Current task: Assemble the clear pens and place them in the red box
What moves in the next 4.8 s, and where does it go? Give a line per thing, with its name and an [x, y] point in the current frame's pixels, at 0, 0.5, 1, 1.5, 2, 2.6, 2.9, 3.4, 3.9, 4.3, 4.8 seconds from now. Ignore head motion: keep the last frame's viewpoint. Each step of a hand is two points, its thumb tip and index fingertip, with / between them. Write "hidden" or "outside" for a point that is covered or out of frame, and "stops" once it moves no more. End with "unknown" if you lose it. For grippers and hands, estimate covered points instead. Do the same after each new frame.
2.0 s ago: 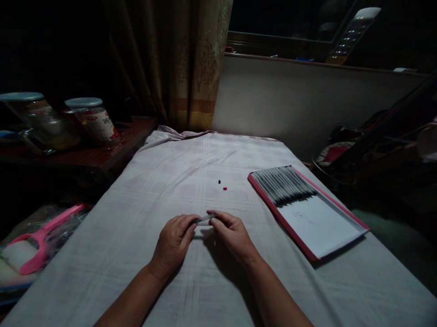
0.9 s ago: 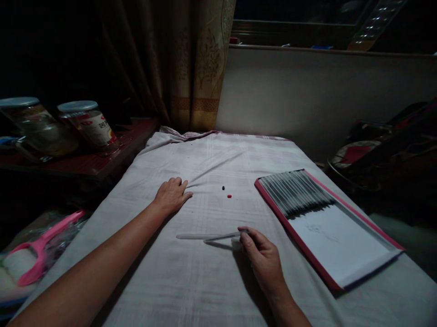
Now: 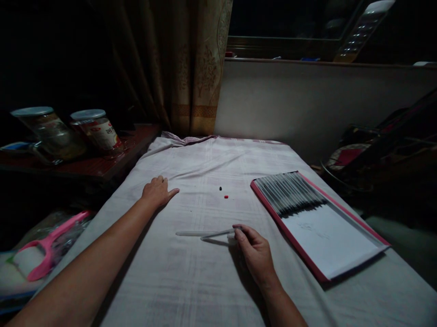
clear pen with black tip: [218, 233] [218, 234] [218, 234] [222, 229] [223, 229] [201, 236] [202, 234] [210, 239] [210, 239] [212, 242] [213, 244]
left hand: [178, 189]/[168, 183] [164, 194]/[166, 195] [169, 198]/[168, 202] [171, 200]/[174, 206] [174, 218]/[176, 221] [186, 244]/[191, 240] [185, 243]/[188, 237] [188, 247]/[191, 241] [192, 250]/[197, 241] [193, 252]/[200, 243] [193, 253]/[201, 243]
right hand: [235, 230]/[232, 228] [233, 230]/[231, 228] [233, 230]/[232, 228] [240, 226]/[237, 224] [242, 227]/[238, 224] [227, 237]/[225, 228] [230, 235]/[229, 233] [229, 238]/[229, 232] [228, 240]/[226, 236] [230, 239]/[226, 237] [229, 239]/[231, 252]

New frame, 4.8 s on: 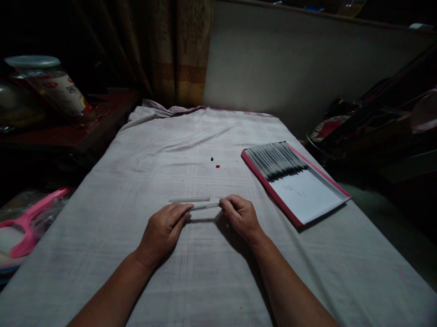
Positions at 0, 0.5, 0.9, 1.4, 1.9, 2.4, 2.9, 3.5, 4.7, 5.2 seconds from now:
clear pen with black tip: [205, 206] [204, 206] [202, 206] [203, 208] [202, 209] [203, 209] [191, 201] [191, 207] [197, 217] [200, 209]
clear pen cap: [215, 199] [215, 199] [215, 199] [215, 199] [215, 199] [215, 199] [217, 199] [219, 199] [207, 211] [210, 203]
left hand: [186, 215]/[193, 207] [186, 214]/[192, 208] [185, 215]/[192, 208] [186, 215]/[191, 209] [186, 214]/[192, 210] [186, 215]/[192, 209] [180, 201]/[179, 193] [189, 216]/[196, 206] [195, 222]/[201, 217] [199, 216]/[205, 210]
right hand: [220, 200]/[222, 211] [221, 202]/[220, 209] [219, 204]/[219, 210] [221, 207]/[220, 206] [219, 207]/[217, 206] [220, 208]/[220, 213] [215, 206]/[216, 212] [226, 200]/[224, 197] [204, 212]/[205, 216] [201, 210]/[203, 209]

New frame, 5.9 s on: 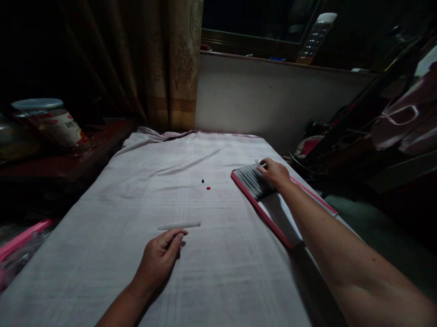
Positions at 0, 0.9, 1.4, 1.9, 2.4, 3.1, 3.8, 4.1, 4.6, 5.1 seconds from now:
shallow red box: [281, 203] [281, 203] [281, 203] [281, 203] [280, 203] [273, 195] [267, 191] [272, 191] [250, 199] [264, 184]
bunch of clear pens: [255, 182] [255, 182] [255, 182] [255, 182] [255, 182] [256, 173] [233, 174] [217, 186] [207, 194] [211, 196]
left hand: [181, 236]/[185, 235] [162, 228]/[164, 221] [169, 229]/[170, 229] [166, 228]/[169, 218] [169, 228]/[171, 217] [173, 224]/[173, 212] [195, 211]/[184, 195] [196, 211]/[184, 194] [195, 211]/[184, 194] [191, 213]/[185, 198]
right hand: [258, 168]/[260, 165] [201, 206]/[200, 205] [219, 216]/[216, 216] [287, 181]/[291, 177] [281, 174]/[284, 173] [293, 173]/[289, 171] [288, 157]/[281, 152] [281, 156]/[272, 151] [255, 154]/[245, 149] [273, 145]/[263, 141]

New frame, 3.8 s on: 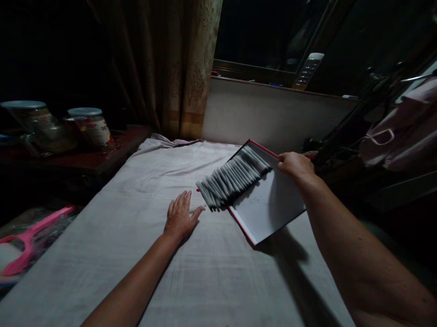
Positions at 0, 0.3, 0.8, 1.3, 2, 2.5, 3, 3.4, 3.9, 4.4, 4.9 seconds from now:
shallow red box: [261, 191] [264, 190] [243, 184] [255, 178] [288, 186] [289, 194] [269, 198] [273, 196] stops
bunch of clear pens: [234, 178] [219, 187] [210, 193] [213, 197] [213, 197] [213, 197] [213, 197] [213, 197] [211, 194] [213, 189] [210, 190]
left hand: [198, 207]/[189, 193] [199, 207]/[190, 192] [198, 207]/[189, 192] [195, 208]/[191, 195] [187, 214]/[184, 199] [186, 214]/[184, 200] [185, 213]/[184, 199] [168, 202]/[162, 190] [191, 219]/[186, 193] [202, 204]/[199, 183] [197, 211]/[199, 203]
right hand: [280, 165]/[276, 161] [274, 163]/[267, 159] [249, 157]/[242, 154] [264, 152]/[258, 149] [310, 167]/[311, 163] [315, 179]/[305, 178] [284, 186]/[282, 182] [247, 193]/[248, 186] [219, 220]/[219, 202] [209, 197]/[211, 184] [220, 204]/[220, 191]

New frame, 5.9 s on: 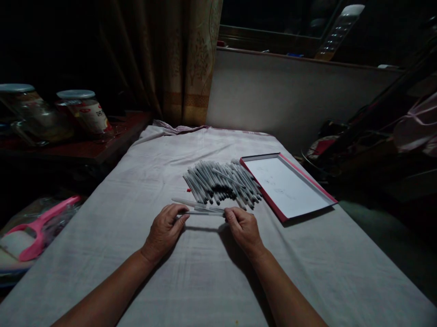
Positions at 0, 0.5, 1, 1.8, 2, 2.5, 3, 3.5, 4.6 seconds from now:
clear pen with black tip: [206, 213] [203, 216] [202, 216] [201, 219] [200, 218] [197, 219] [193, 216] [195, 220] [198, 226]
left hand: [186, 214]/[187, 213] [184, 221]/[185, 220] [183, 222]/[186, 219] [188, 224]/[185, 225] [186, 223]/[185, 224] [184, 222]/[180, 228] [185, 222]/[179, 228] [187, 227]/[180, 230] [192, 231]/[193, 226]
right hand: [226, 209]/[224, 221] [222, 209]/[225, 223] [220, 210]/[220, 217] [216, 214]/[217, 213] [215, 215]/[216, 215] [215, 217]/[215, 216] [212, 219]/[207, 217] [214, 217]/[211, 216] [208, 220]/[211, 235]

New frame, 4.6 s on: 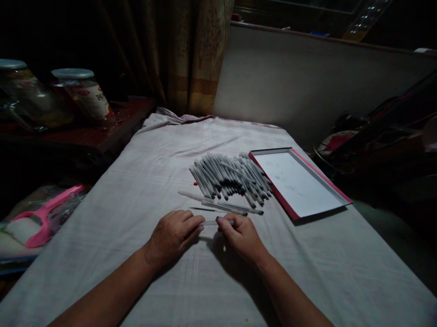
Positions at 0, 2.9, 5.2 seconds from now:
clear pen with black tip: [207, 223] hidden [225, 220]
left hand: [201, 227]/[201, 222] outside [73, 229]/[75, 211]
right hand: [218, 217]/[220, 232] [201, 250]/[188, 239] [242, 214]/[238, 212]

